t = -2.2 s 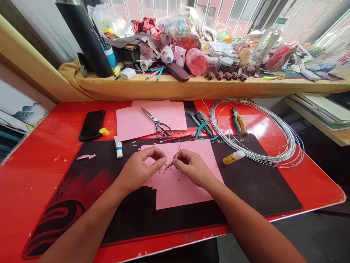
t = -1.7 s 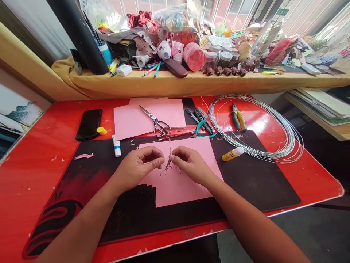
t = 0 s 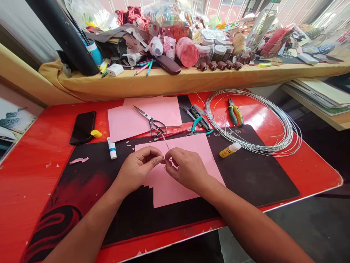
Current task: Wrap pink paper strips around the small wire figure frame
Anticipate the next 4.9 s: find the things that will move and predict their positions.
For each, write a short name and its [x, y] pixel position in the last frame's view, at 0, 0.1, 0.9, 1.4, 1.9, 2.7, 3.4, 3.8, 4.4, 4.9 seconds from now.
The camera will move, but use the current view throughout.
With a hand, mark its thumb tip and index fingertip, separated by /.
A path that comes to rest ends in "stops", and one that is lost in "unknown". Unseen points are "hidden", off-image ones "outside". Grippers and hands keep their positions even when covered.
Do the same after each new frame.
small wire stick figure: [166, 155] [166, 155] [167, 157] [166, 156] [164, 160] [165, 159] [161, 157] [158, 161] [150, 178] [156, 180]
left hand: [164, 157]/[163, 159] [163, 157]/[163, 159] [165, 160]/[167, 163] [162, 154]/[162, 158] [161, 155]/[161, 160] [166, 158]/[165, 157] [159, 153]/[157, 154] [157, 154]/[154, 154] [155, 168]/[155, 167] [160, 170]/[161, 169]
right hand: [168, 160]/[167, 161] [168, 160]/[168, 160] [167, 161]/[167, 160] [168, 158]/[165, 158] [165, 162]/[163, 162] [167, 161]/[167, 162] [169, 157]/[163, 155] [174, 152]/[170, 150] [165, 162]/[162, 162] [160, 166]/[161, 166]

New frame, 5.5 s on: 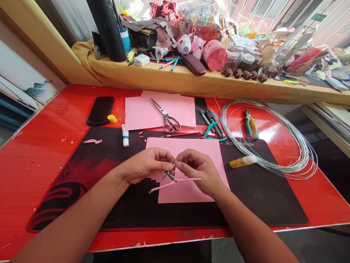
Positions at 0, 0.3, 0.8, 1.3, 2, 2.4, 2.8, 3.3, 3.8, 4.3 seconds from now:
small wire stick figure: [171, 176] [171, 176] [171, 176] [168, 174] [168, 177] [167, 173] [169, 174] [174, 169] [175, 170] [171, 172]
left hand: [178, 167]/[175, 166] [178, 167]/[176, 166] [178, 166]/[176, 167] [177, 165]/[174, 167] [176, 169]/[174, 168] [177, 166]/[174, 167] [178, 165]/[175, 167] [184, 159]/[177, 161] [185, 162]/[178, 162] [180, 163]/[177, 165]
right hand: [175, 162]/[177, 164] [176, 162]/[177, 163] [175, 162]/[176, 164] [175, 161]/[174, 162] [175, 161]/[175, 165] [174, 160]/[175, 162] [174, 160]/[176, 162] [175, 157]/[176, 156] [177, 157]/[179, 158] [176, 158]/[177, 160]

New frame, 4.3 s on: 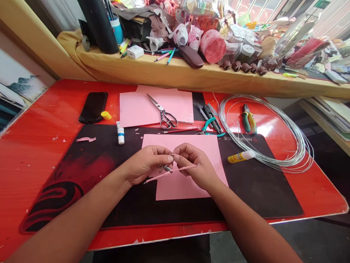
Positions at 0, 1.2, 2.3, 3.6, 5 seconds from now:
small wire stick figure: [167, 169] [167, 171] [169, 166] [178, 150] [164, 144]
short pink paper strip: hidden [177, 156] hidden hidden [175, 147]
left hand: [177, 160]/[174, 162] [178, 166]/[175, 165] [172, 158]/[177, 158] [185, 157]/[175, 144] [174, 144]/[171, 146]
right hand: [172, 155]/[174, 157] [169, 158]/[173, 161] [175, 152]/[178, 155] [188, 142]/[189, 145] [178, 148]/[178, 148]

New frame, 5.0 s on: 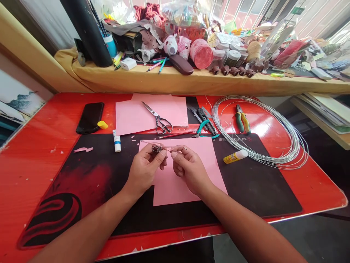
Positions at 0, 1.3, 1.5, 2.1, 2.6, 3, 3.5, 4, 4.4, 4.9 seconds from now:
small wire stick figure: [158, 149] [158, 151] [158, 151] [153, 146] [144, 144] [155, 168] [136, 177] [132, 150] [160, 150] [157, 147]
short pink paper strip: [169, 151] [170, 151] [170, 151] [168, 153] [173, 151] [137, 146] [97, 141] [90, 140] stops
left hand: [167, 149]/[165, 151] [168, 152]/[165, 152] [169, 153]/[166, 152] [163, 147]/[164, 146] [155, 143]/[157, 145] [163, 169]/[169, 172] [144, 185]/[148, 187] [143, 153]/[154, 153] [170, 152]/[171, 156] [165, 148]/[163, 148]
right hand: [171, 152]/[172, 153] [173, 150]/[173, 153] [173, 150]/[173, 153] [171, 152]/[175, 156] [175, 149]/[178, 154] [154, 153]/[161, 155] [81, 139]/[92, 146] unknown

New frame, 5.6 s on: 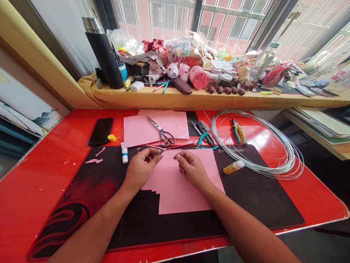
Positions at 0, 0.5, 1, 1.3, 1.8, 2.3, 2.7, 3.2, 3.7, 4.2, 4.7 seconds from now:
small wire stick figure: [159, 152] [166, 161] [171, 162] [167, 168] [155, 170] [131, 185] [128, 185] [131, 188] stops
large metal scissors: [161, 131] [161, 131] [161, 131] [161, 131] [161, 131] [161, 131] [161, 131] [161, 131] [161, 132] [158, 135] [161, 156]
left hand: [163, 154]/[161, 154] [167, 161]/[167, 160] [168, 158]/[167, 155] [164, 157]/[168, 165] [156, 160]/[155, 165] [134, 174]/[128, 185] [129, 174]/[120, 185] [142, 141]/[146, 140] [156, 128]/[158, 129] [149, 126]/[152, 132] [156, 148]/[159, 157]
right hand: [176, 154]/[176, 160] [173, 157]/[173, 161] [178, 156]/[176, 159] [176, 160]/[173, 163] [172, 163]/[170, 163] [181, 152]/[180, 155] [176, 158]/[175, 160] [175, 160]/[173, 162] [175, 160]/[173, 162] [181, 152]/[179, 154] [170, 170]/[166, 155]

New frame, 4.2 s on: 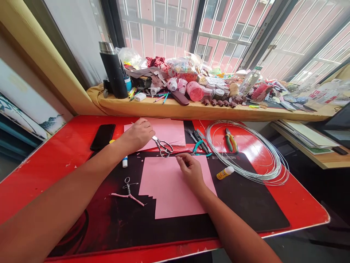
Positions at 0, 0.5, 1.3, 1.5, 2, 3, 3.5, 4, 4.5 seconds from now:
large metal scissors: [157, 141] [160, 160] [187, 171] [183, 181] [181, 184] [172, 185] stops
pink paper sheet with stepped cut corner: [178, 186] [178, 186] [178, 186] [179, 183] [177, 169] [156, 124] [154, 125] [159, 130] [161, 131]
left hand: [149, 133]/[152, 138] [156, 151]/[158, 160] [156, 165]/[158, 157] [156, 165]/[157, 159] [157, 155]/[152, 152] [132, 122]/[128, 122] [131, 121]/[126, 121] [137, 123]/[133, 123] [139, 123]/[134, 123]
right hand: [178, 157]/[175, 159] [167, 173]/[164, 159] [193, 184]/[183, 169] [190, 198]/[179, 177] [187, 202]/[176, 181] [177, 204]/[168, 181] [174, 206]/[167, 182] stops

